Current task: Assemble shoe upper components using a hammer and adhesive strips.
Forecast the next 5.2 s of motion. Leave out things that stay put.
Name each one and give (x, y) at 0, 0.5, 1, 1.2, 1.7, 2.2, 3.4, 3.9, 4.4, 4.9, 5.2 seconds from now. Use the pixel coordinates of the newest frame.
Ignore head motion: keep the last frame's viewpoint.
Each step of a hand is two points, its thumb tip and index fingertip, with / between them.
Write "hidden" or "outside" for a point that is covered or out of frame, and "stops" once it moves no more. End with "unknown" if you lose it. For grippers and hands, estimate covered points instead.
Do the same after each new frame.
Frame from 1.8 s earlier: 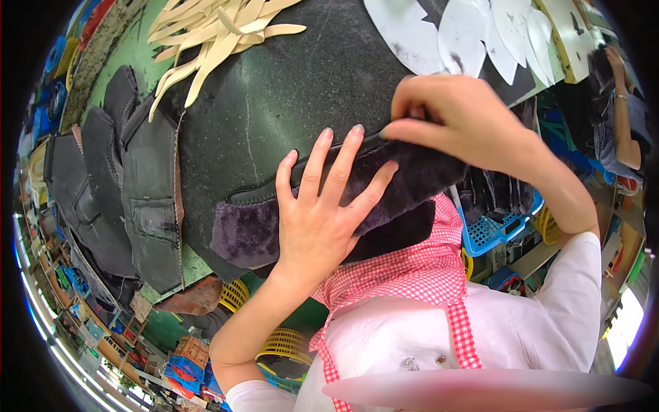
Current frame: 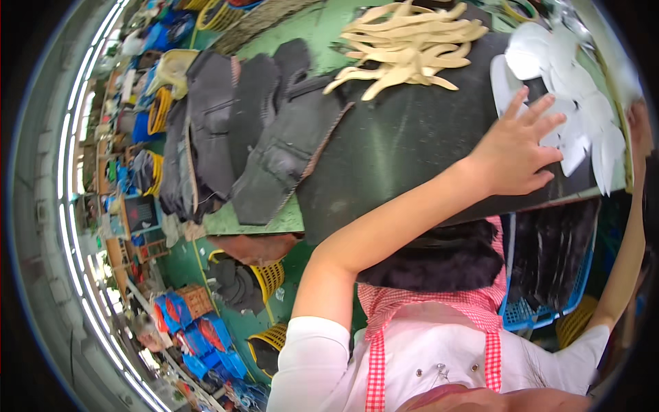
black shoe upper with purple fur lining: (288, 152) (320, 175) (361, 188) (369, 184) (359, 178) (354, 157) (386, 258) (349, 192) (400, 203) stops
white notched heel stiffener: hidden (564, 92) (520, 122) (470, 151) (423, 179) (396, 166) (392, 233) (301, 186) (399, 240) stops
left hand: (541, 169)/(550, 151) (276, 182)/(272, 166) (330, 222)/(317, 209) (360, 213)/(338, 197) (351, 210)/(345, 187) (350, 217)/(353, 188) (377, 228)/(376, 216) (305, 244)/(314, 232) (384, 205)/(395, 197) (400, 52)/(366, 14) (385, 49)/(360, 10)
right hand: (627, 106)/(623, 92) (569, 102)/(547, 90) (526, 121)/(510, 120) (472, 172)/(466, 154) (417, 218)/(412, 202) (389, 202)/(390, 190) (422, 213)/(422, 198) (364, 157)/(365, 81) (415, 105)/(413, 100) (410, 41)/(409, 33) (403, 32)/(401, 25)

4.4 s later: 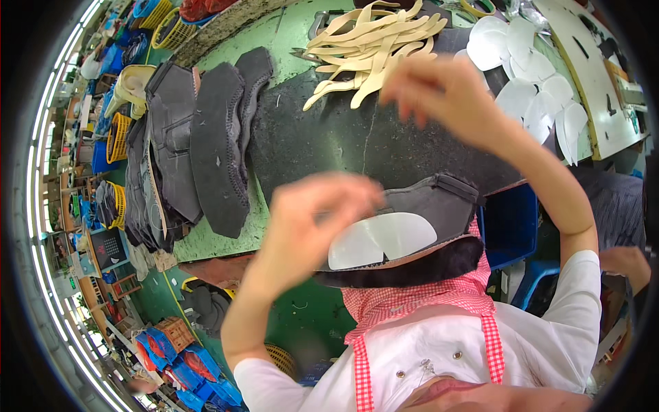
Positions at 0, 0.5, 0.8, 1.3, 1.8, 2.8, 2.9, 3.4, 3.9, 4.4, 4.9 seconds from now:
beige adhesive foam strip: hidden (361, 13) (351, 19) (346, 21) (348, 21) (350, 23) (350, 23) (349, 22) (352, 20) stops
left hand: (369, 203)/(378, 194) (365, 52)/(332, 15) (351, 49)/(326, 11) (350, 48)/(325, 10) (353, 45)/(336, 10) (352, 46)/(341, 15) (352, 48)/(341, 17) (349, 45)/(339, 15) (349, 47)/(339, 18) stops
right hand: (391, 100)/(387, 96) (377, 40)/(375, 33) (371, 31)/(368, 24) (359, 39)/(359, 23) (362, 38)/(363, 26) (361, 42)/(362, 35) (361, 42)/(363, 36) (358, 38)/(355, 32) (361, 38)/(360, 33) (362, 43)/(358, 35) (359, 36)/(357, 29)

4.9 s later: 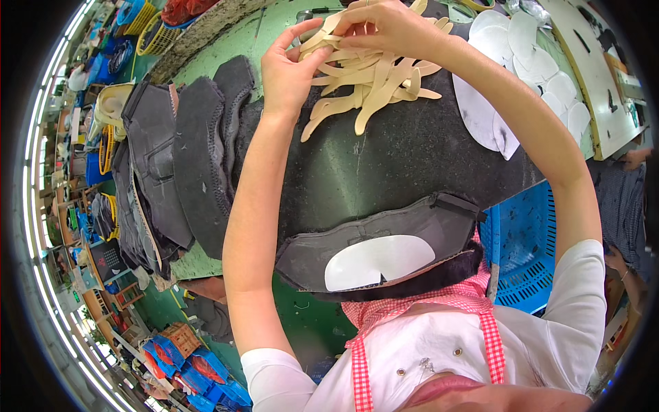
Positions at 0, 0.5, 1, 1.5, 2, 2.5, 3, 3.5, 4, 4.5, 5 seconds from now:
black shoe upper with purple fur lining: (376, 230) (376, 230) (376, 230) (376, 230) (376, 230) (376, 230) (344, 251) (363, 241) (379, 249) (409, 227) (419, 181)
white notched heel stiffener: (379, 260) (379, 260) (379, 260) (379, 260) (379, 260) (379, 260) (379, 260) (379, 260) (419, 260) (413, 260) (399, 231)
beige adhesive foam strip: (338, 21) (361, 2) outside (357, 2) (515, 25) (453, 195) (365, 227) (374, 235) (387, 232) (388, 222) (384, 202)
left hand: (332, 50)/(321, 23) (320, 54)/(324, 33) (319, 47)/(320, 25) (309, 48)/(314, 23) (288, 63)/(291, 45) (347, 262)/(357, 244) (350, 276)/(358, 266) (335, 274)/(352, 246) (403, 289)/(410, 242) (394, 281)/(400, 243) (366, 255)/(382, 243)
right hand: (344, 39)/(342, 31) outside (344, 54)/(354, 38) (380, 0)/(376, 9) outside (452, 202)/(451, 190) (340, 235)/(348, 228) (412, 226)/(414, 216) (444, 217)/(448, 207) (438, 251)/(440, 213) (416, 250)/(415, 239)

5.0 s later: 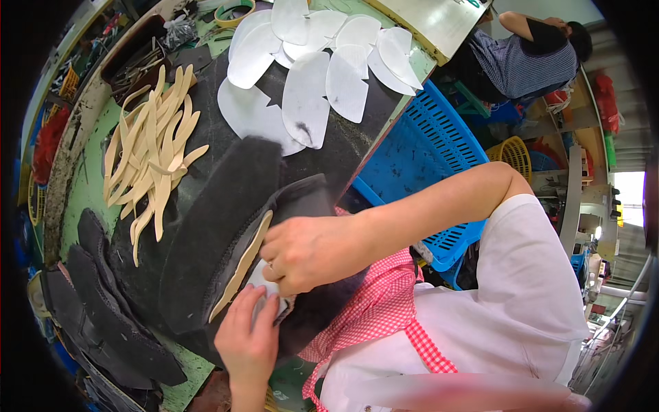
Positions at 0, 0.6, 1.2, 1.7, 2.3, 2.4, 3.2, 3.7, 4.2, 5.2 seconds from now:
black shoe upper with purple fur lining: (242, 237) (242, 269) (280, 301) (265, 314) (286, 283) (297, 269) (307, 270) (301, 279) (345, 277) (323, 302)
white notched heel stiffener: (268, 283) (289, 273) hidden hidden hidden hidden hidden hidden hidden hidden
left hand: (264, 318)/(266, 301) (291, 301)/(284, 292) (224, 334)/(207, 319) (195, 315)/(198, 299) (292, 330)/(228, 279) (305, 295)/(257, 242) (318, 303)/(298, 247) (313, 294)/(312, 256) (342, 300)/(348, 276) (305, 97)/(280, 83)
right hand: (296, 288)/(286, 281) (237, 239)/(206, 214) (311, 288)/(293, 280) (293, 308)/(244, 303) (330, 245)/(278, 209) (317, 238)/(268, 186) (326, 175)/(301, 186) (295, 224)/(301, 208) (347, 107)/(347, 77) (331, 87)/(317, 66)

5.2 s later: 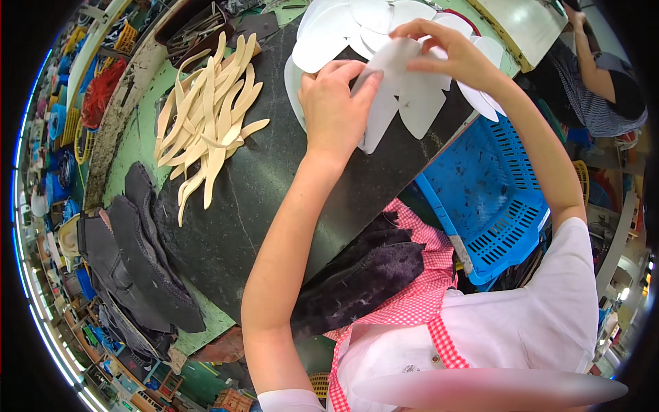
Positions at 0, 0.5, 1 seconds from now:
white notched heel stiffener with dark smudge: (383, 91) (319, 67) (365, 108)
left hand: (383, 80)/(357, 60) (321, 57)/(333, 60) (186, 216)/(162, 212)
right hand: (411, 74)/(399, 48) (412, 109)/(391, 43) (398, 128)/(370, 94)

